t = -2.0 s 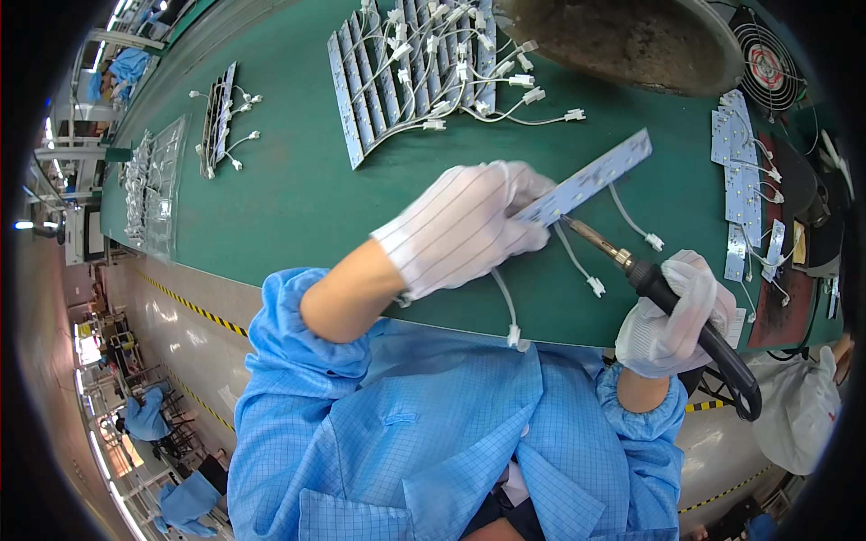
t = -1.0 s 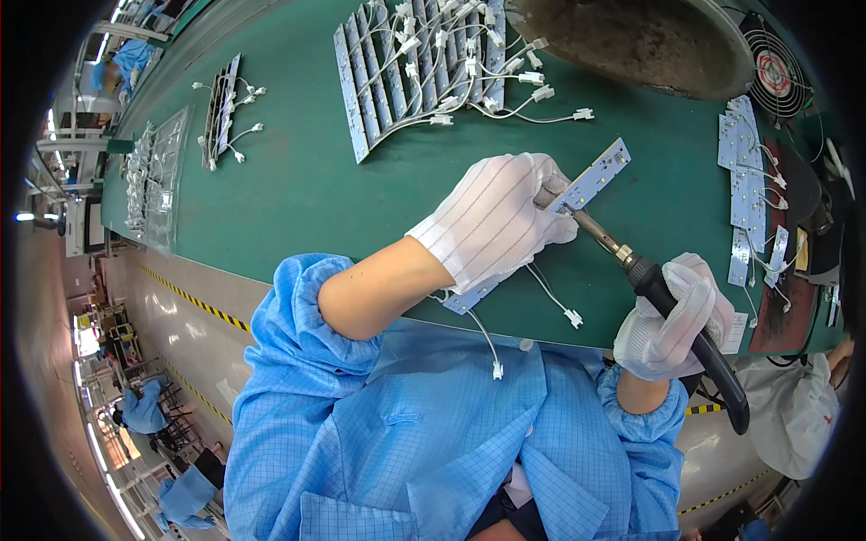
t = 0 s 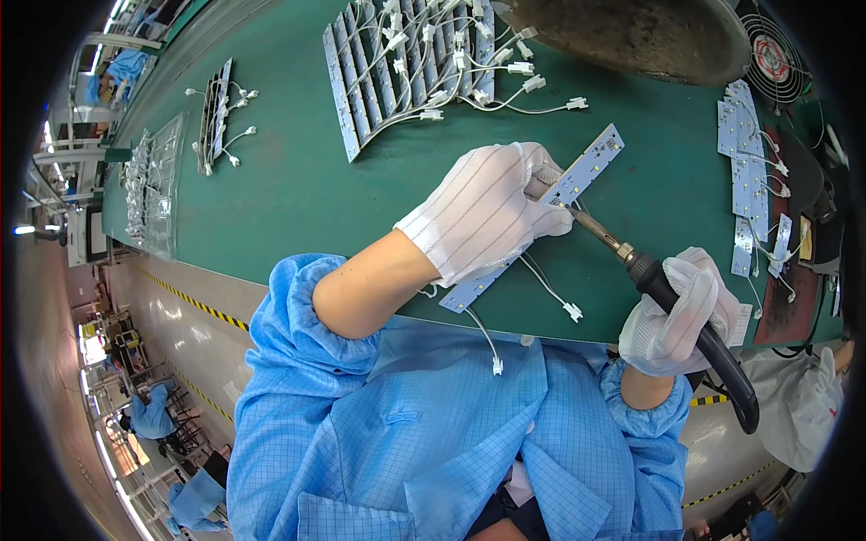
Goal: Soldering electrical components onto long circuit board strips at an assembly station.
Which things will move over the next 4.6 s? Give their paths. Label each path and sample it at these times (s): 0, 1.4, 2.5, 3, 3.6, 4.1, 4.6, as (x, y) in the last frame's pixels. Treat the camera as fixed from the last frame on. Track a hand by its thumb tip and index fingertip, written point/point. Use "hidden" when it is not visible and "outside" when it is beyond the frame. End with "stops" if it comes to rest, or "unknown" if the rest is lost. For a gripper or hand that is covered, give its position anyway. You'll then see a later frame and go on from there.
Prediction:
soldering iron: (651, 277) (671, 275) (672, 272) (668, 269) (681, 264) (689, 252) (680, 236)
circuit board strip with wires: (533, 219) (514, 265) (513, 265) (513, 264) (509, 258) (183, 126) (220, 127)
left hand: (561, 222)/(541, 190) (584, 219)/(567, 197) (582, 219)/(556, 201) (584, 224)/(565, 202) (504, 291)/(502, 210) (186, 127)/(189, 126) (212, 126)/(215, 123)
right hand: (676, 268)/(690, 259) (679, 261)/(724, 262) (685, 255)/(721, 254) (685, 251)/(715, 248) (706, 259)/(725, 246) (705, 242)/(737, 232) (697, 238)/(727, 220)

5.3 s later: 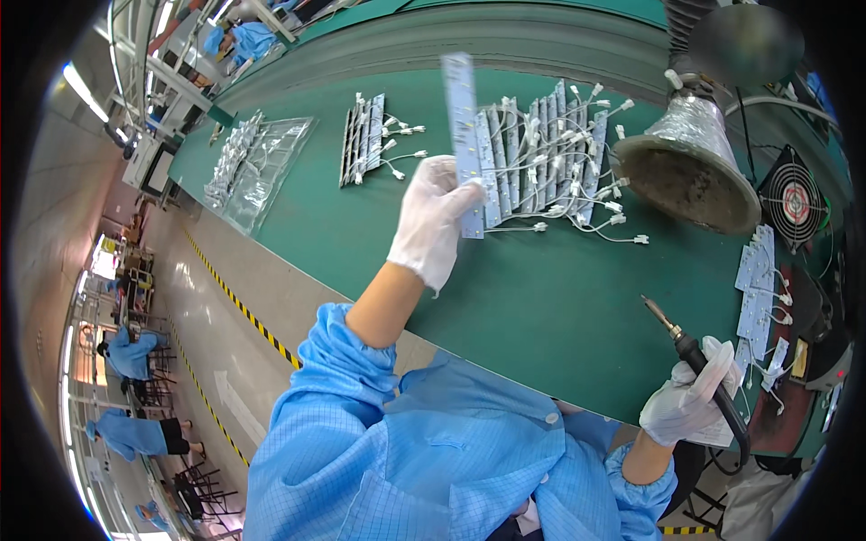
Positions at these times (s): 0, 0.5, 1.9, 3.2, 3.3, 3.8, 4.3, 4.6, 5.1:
soldering iron: (691, 353) (713, 349) (665, 378) (682, 370) (675, 370) stops
circuit board strip with wires: (465, 146) (589, 320) (600, 316) (596, 326) (598, 322) stops
left hand: (480, 184)/(468, 165) (592, 341)/(593, 315) (601, 332)/(602, 304) (614, 335)/(606, 303) (613, 329)/(604, 303) (614, 331)/(604, 311) (615, 329)/(601, 306) stops
right hand: (701, 352)/(728, 337) (720, 353)/(730, 345) (680, 378)/(698, 363) (701, 368)/(723, 360) (693, 370)/(713, 360) (688, 371)/(706, 357) stops

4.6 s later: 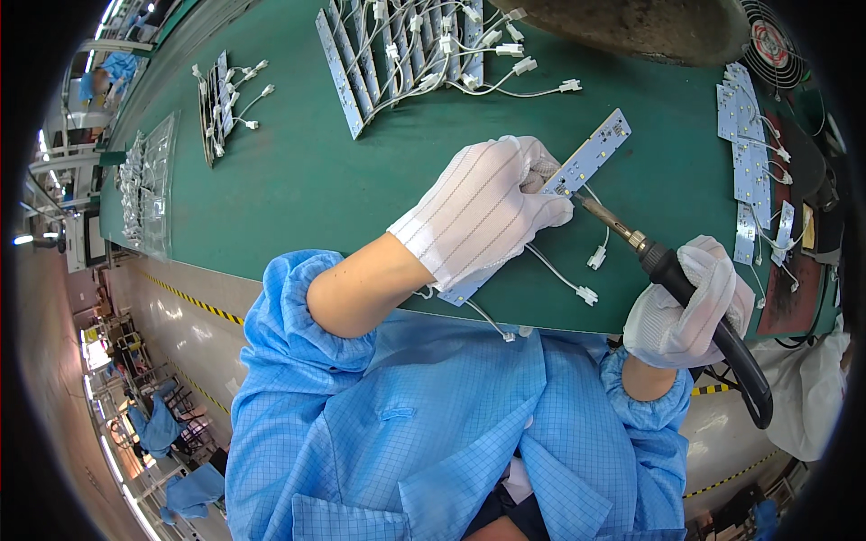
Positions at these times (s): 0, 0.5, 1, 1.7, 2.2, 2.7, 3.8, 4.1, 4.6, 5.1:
soldering iron: (662, 265) (658, 265) (688, 256) (664, 265) (662, 263) (674, 266) (684, 262) (698, 256) (689, 247) (687, 246)
circuit board strip with wires: (536, 208) (535, 207) (512, 228) (503, 262) (501, 261) (504, 259) (497, 257) (470, 271) (197, 137) (196, 126)
left hand: (564, 211)/(536, 187) (561, 217)/(536, 191) (579, 190)/(535, 132) (577, 218)/(552, 197) (573, 215)/(559, 192) (579, 223)/(557, 206) (558, 218)/(529, 144) (476, 297)/(481, 228) (195, 124)/(200, 131) (252, 115)/(226, 105)
right hand: (685, 262)/(711, 240) (681, 258)/(708, 243) (714, 250)/(744, 242) (677, 270)/(712, 252) (684, 270)/(716, 253) (698, 252)/(726, 245) (708, 252)/(737, 246) (715, 251)/(728, 235) (703, 264)/(738, 218) (700, 252)/(736, 212)

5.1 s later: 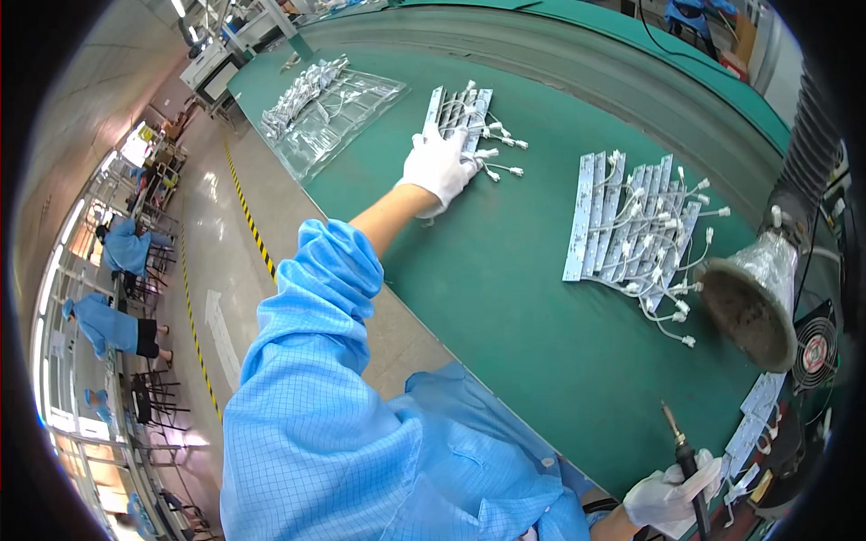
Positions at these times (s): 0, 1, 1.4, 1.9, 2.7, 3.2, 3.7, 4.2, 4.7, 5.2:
soldering iron: (687, 460) (685, 467) (682, 471) (683, 469) (690, 469) (723, 492) (661, 448) (659, 448) stops
circuit board strip with wires: (579, 218) (579, 218) (579, 218) (579, 218) (593, 201) (637, 366) (635, 377) stops
bunch of wired circuit strips: (457, 124) (472, 72) (586, 63) (584, 64) (593, 135) stops
left hand: (475, 163)/(460, 133) (472, 82)/(465, 84) (590, 86)/(588, 82) (543, 69)/(552, 60) (591, 230)/(585, 229) (591, 383)/(596, 377) (621, 395)/(611, 391) (627, 396)/(619, 384) (626, 396)/(617, 386) (627, 391)/(612, 390)
right hand: (693, 465)/(723, 453) (671, 480)/(683, 468) (666, 488)/(677, 477) (667, 481)/(682, 470) (675, 488)/(693, 476) (701, 505)/(723, 499) (662, 449)/(676, 449) (662, 457)/(676, 448) stops

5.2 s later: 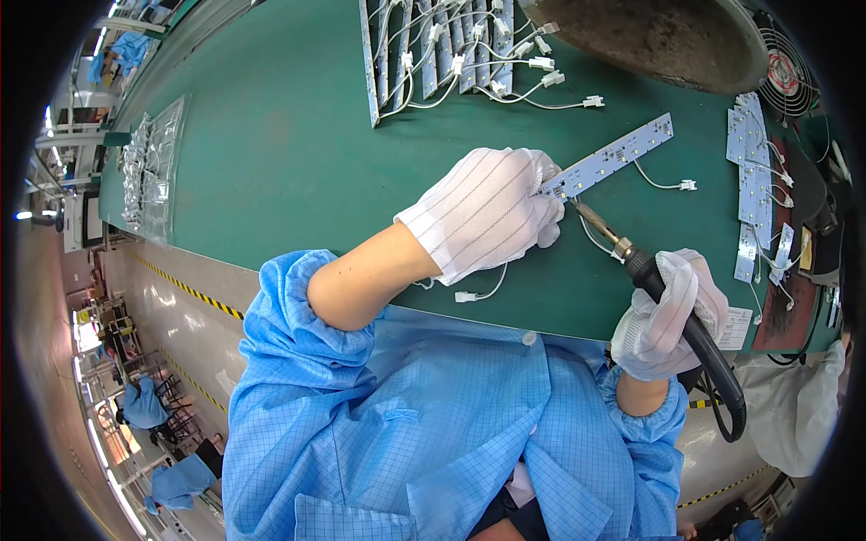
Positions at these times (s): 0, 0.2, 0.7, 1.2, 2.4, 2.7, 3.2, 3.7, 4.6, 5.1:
soldering iron: (645, 272) (644, 270) (644, 270) (684, 271) (660, 273) (657, 273) (654, 272) (681, 268) (662, 272) (673, 277)
circuit board strip with wires: (555, 188) (555, 187) (556, 187) (549, 208) (546, 210) (545, 209) (545, 208) (508, 240) (512, 257) (511, 256)
left hand: (551, 208)/(535, 216) (550, 217)/(530, 215) (558, 215)/(538, 219) (574, 214)/(552, 167) (572, 219)/(557, 183) (569, 215)/(550, 181) (563, 217)/(548, 182) (574, 216)/(530, 147) (586, 221)/(572, 188) (586, 217)/(568, 185)
right hand: (655, 271)/(671, 258) (653, 274)/(668, 259) (650, 275)/(670, 256) (684, 261)/(720, 256) (666, 268)/(695, 260) (669, 273)/(692, 263) (664, 268)/(684, 258) (695, 263)/(719, 255) (664, 267)/(699, 266) (675, 264)/(705, 266)

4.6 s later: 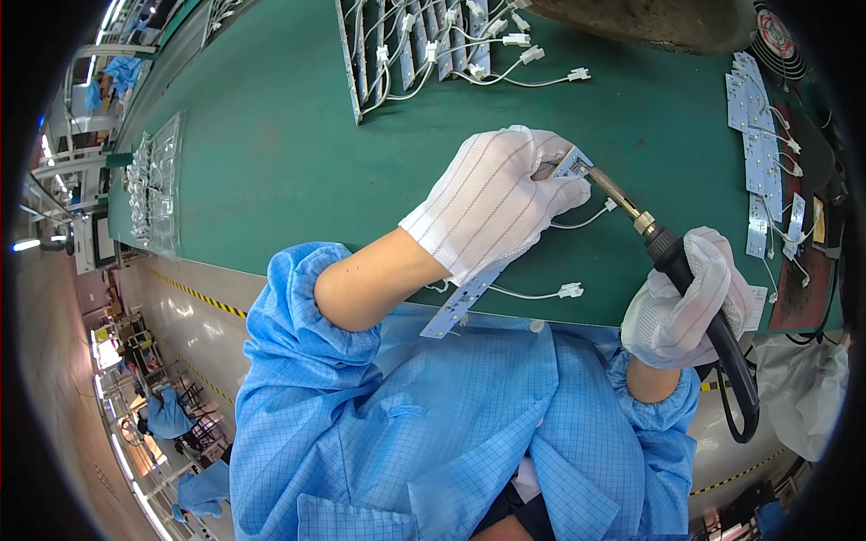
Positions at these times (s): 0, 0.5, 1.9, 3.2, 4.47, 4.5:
soldering iron: (666, 250) (678, 256) (697, 241) (719, 230) (637, 254) (636, 253)
circuit board strip with wires: (507, 243) (506, 242) (474, 245) (228, 152) stops
circuit board strip with wires: (346, 60) (346, 60) (346, 60) (238, 63) (543, 173) (543, 172)
left hand: (581, 201)/(565, 167) (580, 196)/(561, 165) (471, 273)/(474, 193) (230, 96)/(277, 40) (558, 192)/(558, 165) (558, 192)/(557, 166)
right hand: (668, 245)/(705, 243) (680, 242)/(711, 242) (715, 249)/(724, 223) (740, 248)/(755, 221) (652, 268)/(666, 254) (652, 265)/(668, 252)

